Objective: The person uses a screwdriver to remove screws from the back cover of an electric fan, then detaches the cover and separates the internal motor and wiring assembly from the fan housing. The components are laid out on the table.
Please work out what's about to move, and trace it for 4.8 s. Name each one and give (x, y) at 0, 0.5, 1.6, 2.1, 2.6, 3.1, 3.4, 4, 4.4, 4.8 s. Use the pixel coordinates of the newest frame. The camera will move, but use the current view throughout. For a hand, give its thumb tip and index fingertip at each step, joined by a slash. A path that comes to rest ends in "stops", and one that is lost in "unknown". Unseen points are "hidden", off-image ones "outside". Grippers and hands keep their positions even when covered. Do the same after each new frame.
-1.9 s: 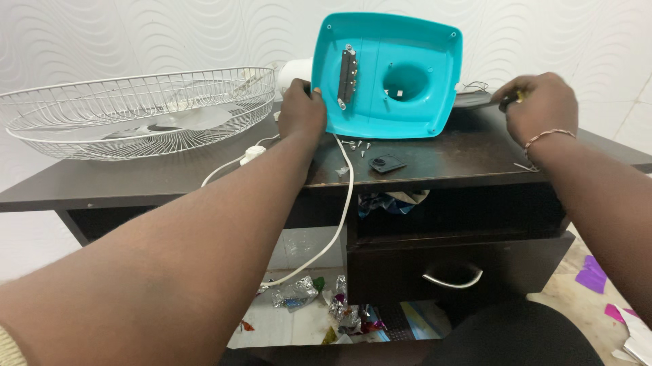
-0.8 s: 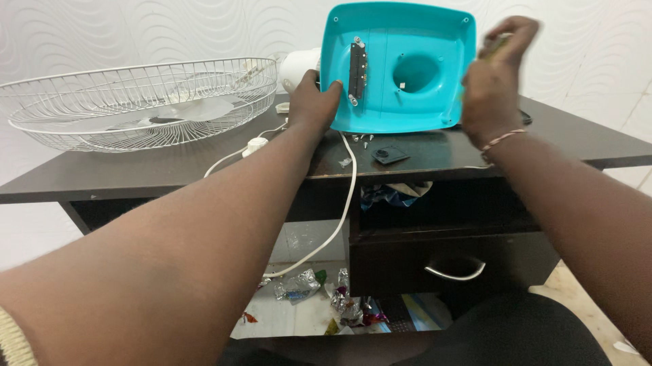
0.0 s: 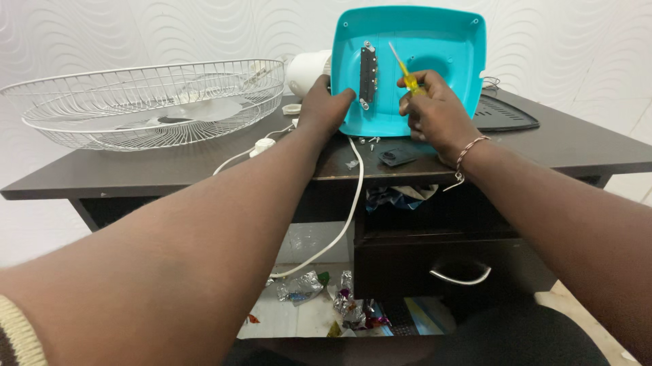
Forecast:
yellow-handled screwdriver: (407, 76) (388, 91) (408, 101) (409, 98) (407, 101) (399, 95) (394, 100) (400, 89) (393, 104) (392, 96)
left hand: (348, 93)/(335, 85) (366, 105)/(347, 81) (362, 102)/(347, 83) (366, 105)/(350, 84) (367, 105)/(349, 84) (367, 104)/(348, 84) (362, 103)/(347, 84) (359, 103)/(345, 83) stops
right hand: (408, 98)/(404, 84) (394, 98)/(395, 89) (389, 99)/(388, 101) (392, 94)/(392, 99) (390, 97)/(389, 100) (378, 101)/(390, 95) (375, 110)/(380, 103) (381, 99)/(390, 86) (383, 114)/(382, 100) (382, 108)/(386, 91)

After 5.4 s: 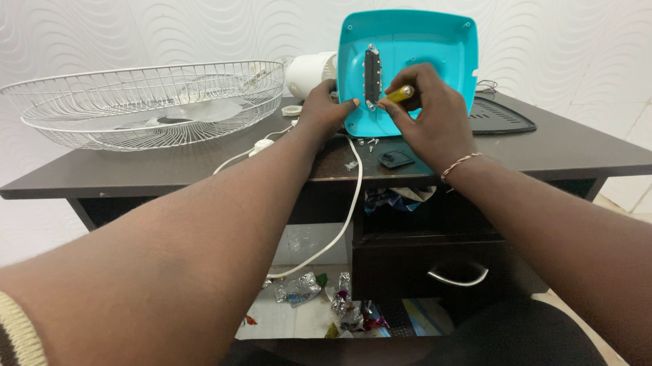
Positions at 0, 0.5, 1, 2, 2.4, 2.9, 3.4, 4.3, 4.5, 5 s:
yellow-handled screwdriver: (396, 96) (394, 97) (391, 96) (389, 102) (383, 105) (390, 98) (386, 96) (393, 97) stops
right hand: (381, 104)/(398, 86) (376, 109)/(390, 91) (382, 106)/(387, 88) (379, 109)/(378, 87) (383, 114)/(372, 98) (389, 105)/(387, 86) (384, 106)/(385, 84) (383, 112)/(386, 99) (373, 105)/(386, 86) (385, 104)/(392, 86)

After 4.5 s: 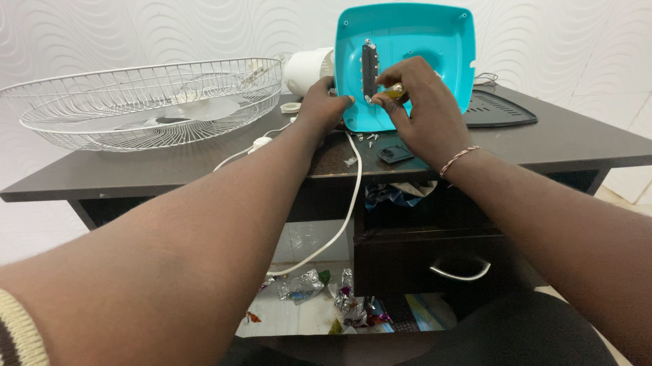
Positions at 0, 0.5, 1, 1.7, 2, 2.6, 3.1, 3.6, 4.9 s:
yellow-handled screwdriver: (391, 93) (391, 90) (390, 89) (396, 89) (418, 86) (407, 108) (400, 120) (397, 121) (412, 72)
left hand: (351, 100)/(339, 83) (351, 100)/(338, 83) (351, 100)/(340, 84) (354, 100)/(339, 83) (351, 99)/(335, 85) (351, 88)/(327, 66) (349, 89)/(326, 73) (348, 87)/(327, 71) (376, 99)/(357, 36)
right hand: (371, 101)/(385, 82) (384, 100)/(391, 81) (381, 100)/(383, 80) (387, 98)/(386, 72) (413, 91)/(401, 64) (404, 109)/(391, 103) (392, 126)/(390, 128) (388, 124)/(395, 123) (405, 78)/(412, 62)

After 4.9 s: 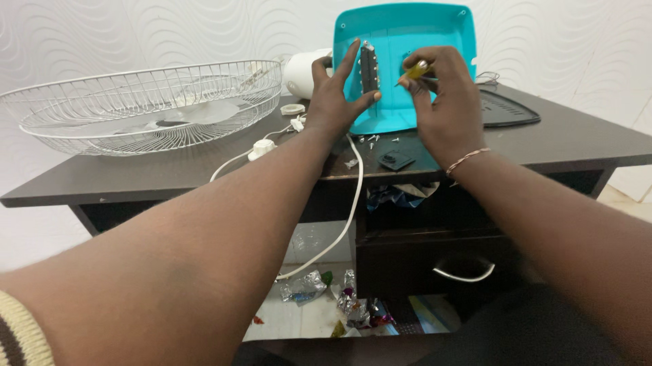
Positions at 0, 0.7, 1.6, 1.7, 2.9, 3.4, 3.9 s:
yellow-handled screwdriver: (413, 73) (407, 38) (383, 37) (377, 39) (375, 37) (392, 29) hidden
right hand: (406, 79)/(413, 63) (403, 41)/(417, 28) (390, 41)/(400, 37) (387, 40)/(401, 41) (390, 30)/(395, 34) (385, 36)/(392, 31) unknown

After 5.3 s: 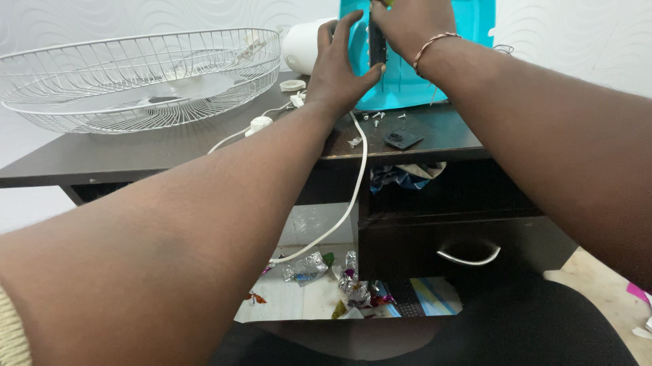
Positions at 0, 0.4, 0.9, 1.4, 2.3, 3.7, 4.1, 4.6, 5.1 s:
teal plastic fan base: (416, 41) (415, 40) (416, 41) (416, 42) (416, 42) (414, 41) (413, 41) (419, 38) (432, 38)
yellow-handled screwdriver: (387, 2) hidden hidden hidden hidden (409, 79) (417, 76) (415, 79) (419, 74)
black push-button switch block: (378, 43) (378, 43) (378, 43) (378, 43) (378, 43) (378, 43) (378, 43) (384, 42) (400, 42)
left hand: (379, 72)/(358, 11) (377, 71)/(357, 12) (378, 71)/(357, 14) (378, 71)/(357, 15) (377, 71)/(357, 16) (375, 68)/(355, 20) (376, 67)/(354, 24) (372, 56)/(349, 3) (374, 54)/(355, 26)
right hand: (376, 5)/(386, 6) (375, 14)/(383, 19) (373, 4)/(384, 11) (376, 9)/(385, 10) (377, 10)/(384, 8) (387, 101)/(389, 91) (394, 82)/(398, 78) (391, 76)/(406, 53) (392, 73)/(417, 55)

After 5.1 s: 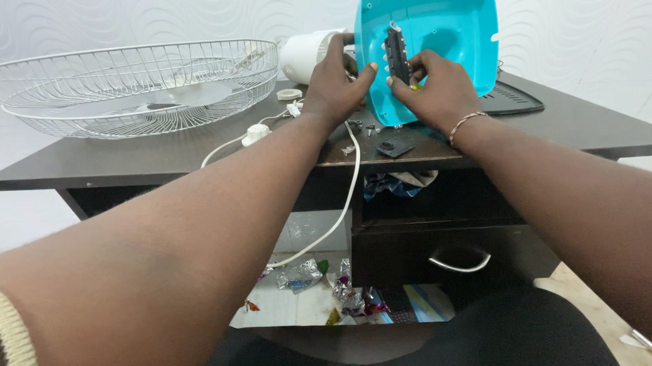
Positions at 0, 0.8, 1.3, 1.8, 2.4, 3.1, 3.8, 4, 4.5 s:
teal plastic fan base: (428, 53) (428, 57) (430, 57) (433, 57) (436, 40) (462, 39) (528, 42) (550, 42) (551, 54)
black push-button switch block: (397, 56) (419, 51) (408, 57) (403, 53) (409, 59) (452, 39) hidden hidden hidden
left hand: (372, 67)/(354, 40) (380, 68)/(360, 70) (383, 71)/(364, 68) (382, 65)/(371, 67) (382, 60)/(382, 71) (393, 70)/(398, 59) (394, 66)/(387, 86) (391, 71)/(384, 85) (391, 103)/(384, 70)
right hand: (390, 85)/(413, 68) (416, 59)/(429, 59) (401, 81)/(424, 69) (394, 76)/(420, 68) (384, 101)/(429, 53) (418, 82)/(470, 33) (542, 55)/(550, 61) (576, 57)/(577, 57) (596, 74)/(607, 58)

